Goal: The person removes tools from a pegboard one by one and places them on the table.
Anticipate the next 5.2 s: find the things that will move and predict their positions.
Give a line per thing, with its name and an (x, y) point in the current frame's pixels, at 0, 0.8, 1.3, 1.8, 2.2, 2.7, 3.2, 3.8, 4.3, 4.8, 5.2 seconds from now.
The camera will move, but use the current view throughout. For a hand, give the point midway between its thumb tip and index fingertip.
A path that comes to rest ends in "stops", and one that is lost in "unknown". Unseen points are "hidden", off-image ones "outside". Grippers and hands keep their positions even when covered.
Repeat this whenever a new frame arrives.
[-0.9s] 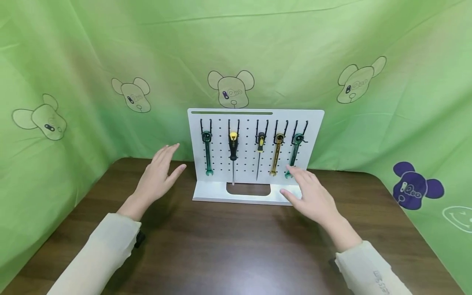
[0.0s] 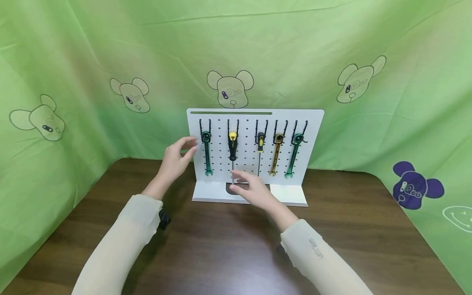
green combination wrench: (207, 154) (209, 154) (207, 154) (207, 158) (207, 159) (207, 159) (206, 160) (208, 162) (206, 163) (205, 165) (203, 172)
left hand: (209, 143) (215, 136) (216, 136) (217, 137) (217, 136) (217, 136) (215, 136) (216, 138) (214, 138) (213, 140) (212, 145)
right hand: (243, 178) (228, 174) (225, 176) (222, 181) (222, 183) (223, 184) (221, 186) (224, 188) (222, 189) (222, 192) (217, 203)

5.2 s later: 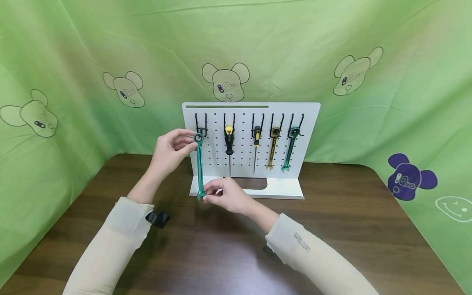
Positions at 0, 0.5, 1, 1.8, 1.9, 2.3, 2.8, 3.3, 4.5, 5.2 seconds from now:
green combination wrench: (200, 167) (198, 179) (197, 190) (200, 210) (200, 212) (201, 219) (202, 224) stops
left hand: (209, 140) (207, 150) (208, 159) (214, 180) (215, 182) (214, 190) (215, 198) (214, 201) (211, 187) (209, 153)
right hand: (215, 198) (212, 212) (212, 223) (215, 244) (214, 246) (217, 252) (219, 255) (220, 255) (226, 245) (248, 192)

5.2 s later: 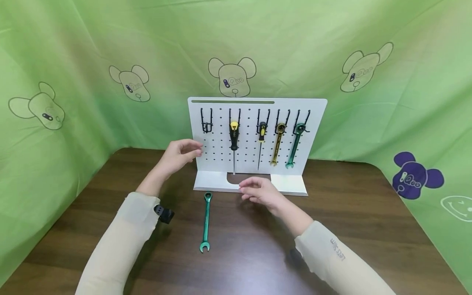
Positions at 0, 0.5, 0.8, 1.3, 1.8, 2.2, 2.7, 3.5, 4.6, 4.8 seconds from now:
left hand: (214, 149) (228, 137) (235, 137) (243, 137) (246, 139) (246, 139) (245, 139) (245, 142) stops
right hand: (252, 188) (251, 172) (247, 170) (247, 171) (245, 175) (244, 176) (245, 176) (244, 180) stops

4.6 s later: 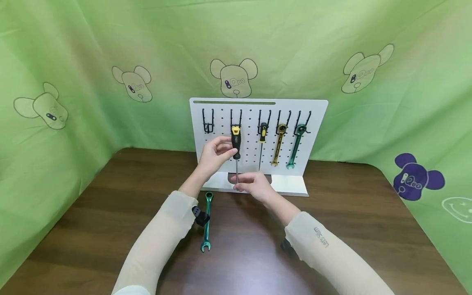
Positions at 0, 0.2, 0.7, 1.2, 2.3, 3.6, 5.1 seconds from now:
large black and yellow screwdriver: (237, 155) (237, 155) (236, 155) (237, 156) (235, 157) (230, 183) (233, 209)
left hand: (247, 145) (247, 145) (247, 145) (248, 145) (245, 145) (240, 161) (246, 187)
right hand: (247, 183) (248, 183) (245, 183) (245, 184) (245, 187) (243, 215) (247, 245)

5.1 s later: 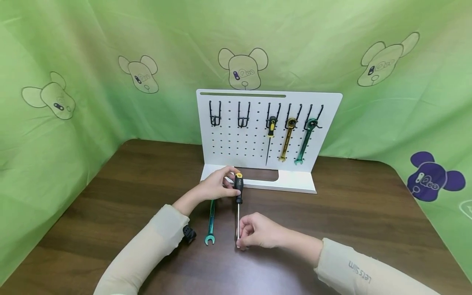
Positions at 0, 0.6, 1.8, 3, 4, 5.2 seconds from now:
left hand: (253, 183) (250, 189) (251, 193) (273, 136) (284, 129) (286, 132)
right hand: (252, 242) (253, 245) (252, 244) (286, 169) (280, 166) (282, 170)

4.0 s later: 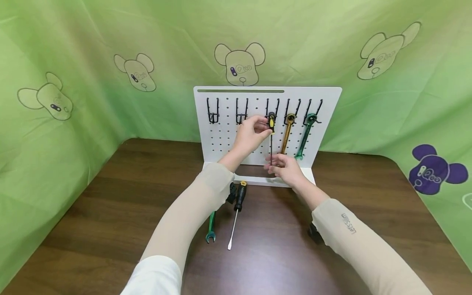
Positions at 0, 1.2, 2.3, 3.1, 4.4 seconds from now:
small black and yellow screwdriver: (271, 135) (273, 138) (275, 142) (276, 143) (277, 148)
left hand: (283, 126) (286, 128) (287, 132) (288, 131) (288, 135)
right hand: (279, 163) (282, 166) (284, 172) (286, 175) (286, 183)

